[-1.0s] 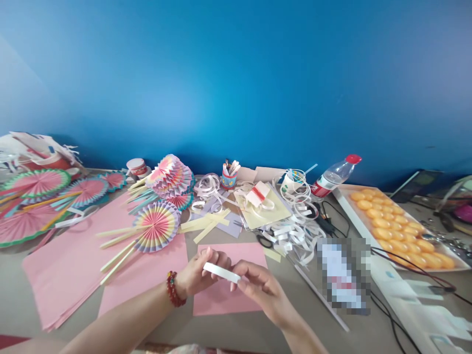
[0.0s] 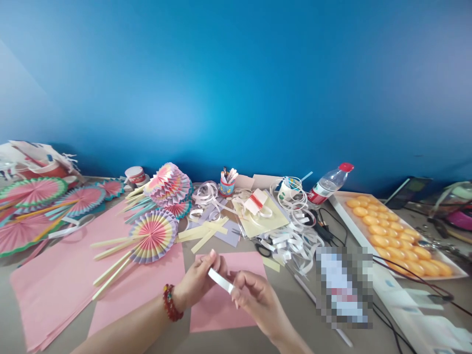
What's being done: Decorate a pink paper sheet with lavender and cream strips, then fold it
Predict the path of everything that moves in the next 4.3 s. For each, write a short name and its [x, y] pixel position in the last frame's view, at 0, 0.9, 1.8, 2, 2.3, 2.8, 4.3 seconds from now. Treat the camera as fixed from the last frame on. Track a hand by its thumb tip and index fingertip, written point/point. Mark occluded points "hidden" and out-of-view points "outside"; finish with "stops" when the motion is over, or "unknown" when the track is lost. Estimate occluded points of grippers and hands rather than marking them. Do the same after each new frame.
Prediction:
roll of white double-sided tape: [221, 280] [237, 288] [239, 274] [242, 277] [250, 274] [248, 315] [264, 265]
small pink paper sheet: [227, 293] [227, 293] [227, 293] [227, 293] [227, 293] [227, 305] [227, 307]
left hand: [215, 250]/[214, 273] [230, 296]/[227, 297] [222, 264]/[220, 267] [219, 265]/[215, 270] [212, 272]/[207, 282] [207, 297]/[207, 305] [187, 269]/[189, 273]
right hand: [232, 287]/[240, 302] [237, 299]/[237, 284] [246, 294]/[247, 302] [246, 295]/[250, 303] [254, 289]/[252, 295] [253, 339]/[250, 341] [259, 273]/[260, 283]

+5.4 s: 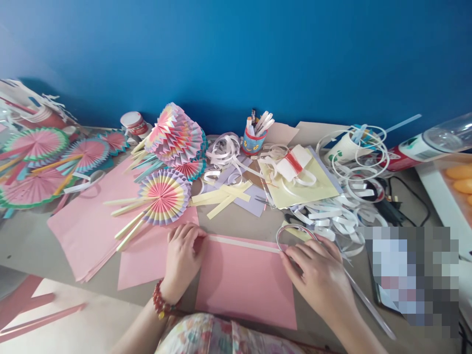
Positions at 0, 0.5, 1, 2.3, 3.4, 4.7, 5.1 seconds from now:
roll of white double-sided tape: [296, 242] [297, 243] [297, 242] [300, 242] [311, 244] [319, 244] [318, 242]
right hand: [288, 251]/[289, 260] [288, 251]/[288, 260] [288, 250]/[288, 259] [300, 254]/[289, 245] [305, 250]/[299, 254] [308, 249]/[303, 257] [309, 249]/[304, 255]

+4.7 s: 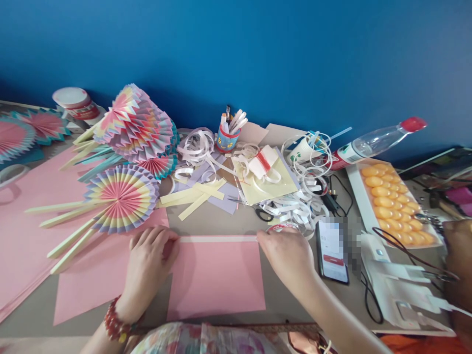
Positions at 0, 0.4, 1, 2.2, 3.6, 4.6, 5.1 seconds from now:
roll of white double-sided tape: [282, 234] [282, 232] [281, 231] [281, 232] [282, 240] [268, 271] [274, 289]
left hand: [176, 240]/[175, 241] [175, 240]/[175, 241] [176, 240]/[175, 241] [247, 253]/[252, 245] [241, 258]/[250, 253] [261, 267]/[257, 271] [179, 284]/[175, 293]
right hand: [274, 240]/[270, 247] [274, 239]/[270, 246] [272, 239]/[268, 245] [271, 238]/[266, 241] [275, 246]/[268, 247] [271, 279]/[262, 266] [287, 308]/[277, 300]

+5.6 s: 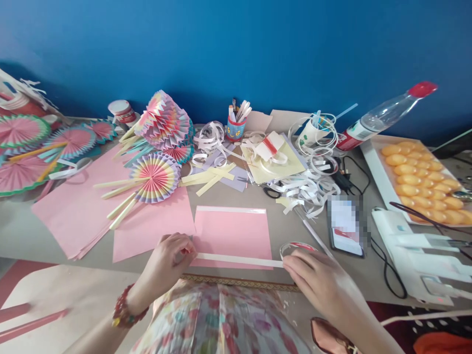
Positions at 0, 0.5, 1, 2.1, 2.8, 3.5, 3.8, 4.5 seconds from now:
left hand: [193, 249]/[191, 258] [189, 253]/[189, 259] [189, 256]/[190, 261] [188, 257]/[189, 260] [189, 256]/[189, 260] [188, 256]/[186, 260] [186, 253]/[187, 257] [254, 283]/[254, 281]
right hand: [295, 262]/[287, 267] [292, 269]/[282, 276] [293, 273]/[282, 278] [289, 270]/[279, 276] [286, 271]/[276, 273] [286, 270]/[273, 271] [285, 270]/[272, 270] [287, 268]/[277, 267]

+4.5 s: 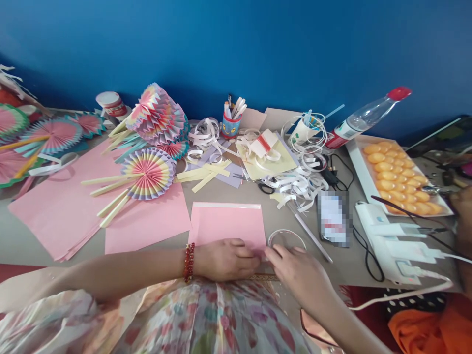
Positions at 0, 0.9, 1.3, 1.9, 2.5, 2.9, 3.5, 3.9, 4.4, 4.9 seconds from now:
roll of white double-sided tape: [287, 245] [291, 249] [290, 254] [303, 254] [267, 217] [249, 214] [243, 201] [287, 144] [283, 153] [283, 153]
left hand: [250, 275]/[250, 273] [254, 283]/[258, 271] [252, 285]/[261, 270] [251, 284]/[257, 271] [246, 228]/[253, 227] [245, 223]/[253, 207] [215, 214]/[224, 204] [213, 242]/[224, 218] [220, 251]/[222, 212] [204, 241]/[202, 207]
right hand: [280, 259]/[272, 259] [281, 261]/[277, 265] [283, 265]/[274, 265] [298, 266]/[291, 262] [278, 231]/[274, 226] [260, 227]/[256, 204] [256, 211]/[251, 212] [280, 150]/[275, 133] [231, 232]/[229, 205] [243, 234]/[246, 207]

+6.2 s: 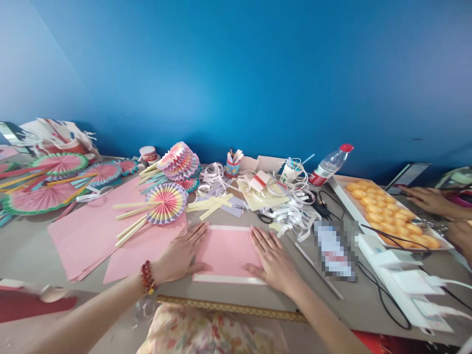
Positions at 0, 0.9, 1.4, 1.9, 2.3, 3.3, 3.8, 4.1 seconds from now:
left hand: [209, 267]/[211, 229] [194, 278]/[191, 282] [194, 276]/[194, 281] [179, 274]/[182, 281] [214, 278]/[220, 236] [207, 252]/[209, 224] [212, 233]/[207, 224] [210, 233]/[205, 226]
right hand: [247, 264]/[249, 231] [246, 263]/[249, 230] [245, 264]/[249, 231] [247, 263]/[249, 231] [248, 263]/[250, 231] [235, 257]/[232, 228] stops

